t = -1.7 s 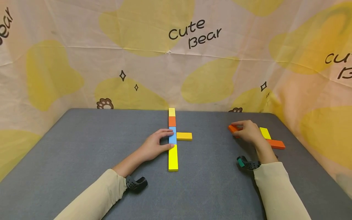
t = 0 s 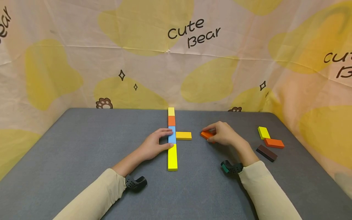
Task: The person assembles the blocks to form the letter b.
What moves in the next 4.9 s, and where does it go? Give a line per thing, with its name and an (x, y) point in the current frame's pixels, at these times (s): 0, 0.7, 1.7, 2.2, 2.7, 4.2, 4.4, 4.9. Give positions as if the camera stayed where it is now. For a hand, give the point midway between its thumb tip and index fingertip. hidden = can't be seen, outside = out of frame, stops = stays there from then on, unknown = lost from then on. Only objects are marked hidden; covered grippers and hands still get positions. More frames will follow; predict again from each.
dark brown block: (267, 153) (267, 153) (267, 153) hidden hidden (261, 153) (256, 153) (243, 153)
right hand: (204, 136) (198, 138) (209, 134) (232, 137) (255, 141) (255, 150) (251, 150) (238, 151)

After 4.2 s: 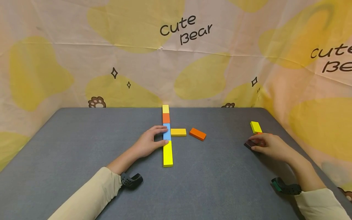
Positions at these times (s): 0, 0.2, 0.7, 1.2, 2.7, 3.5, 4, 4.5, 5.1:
dark brown block: (253, 147) (248, 147) (236, 148) (227, 147) (215, 147) (212, 147) stops
right hand: (248, 144) (243, 144) (231, 146) (223, 146) (211, 149) (208, 149) (206, 148) (206, 148) (215, 145)

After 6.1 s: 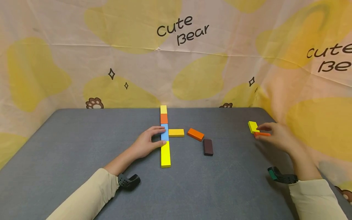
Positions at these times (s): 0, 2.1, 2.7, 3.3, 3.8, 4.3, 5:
red-orange block: (263, 134) (255, 141) (240, 148) (229, 155) (220, 162) (208, 165) (199, 161)
right hand: (254, 133) (251, 142) (236, 149) (225, 156) (216, 165) (205, 168) (193, 165)

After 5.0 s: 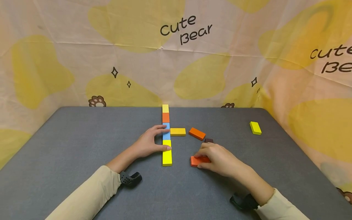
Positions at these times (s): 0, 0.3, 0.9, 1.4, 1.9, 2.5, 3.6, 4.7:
yellow block: (256, 128) (256, 128) (256, 128) (256, 128) (256, 128) (255, 127) (246, 118) (208, 125)
right hand: (194, 164) (193, 164) (196, 163) (219, 136) (249, 123) (254, 125) (244, 119) (209, 127)

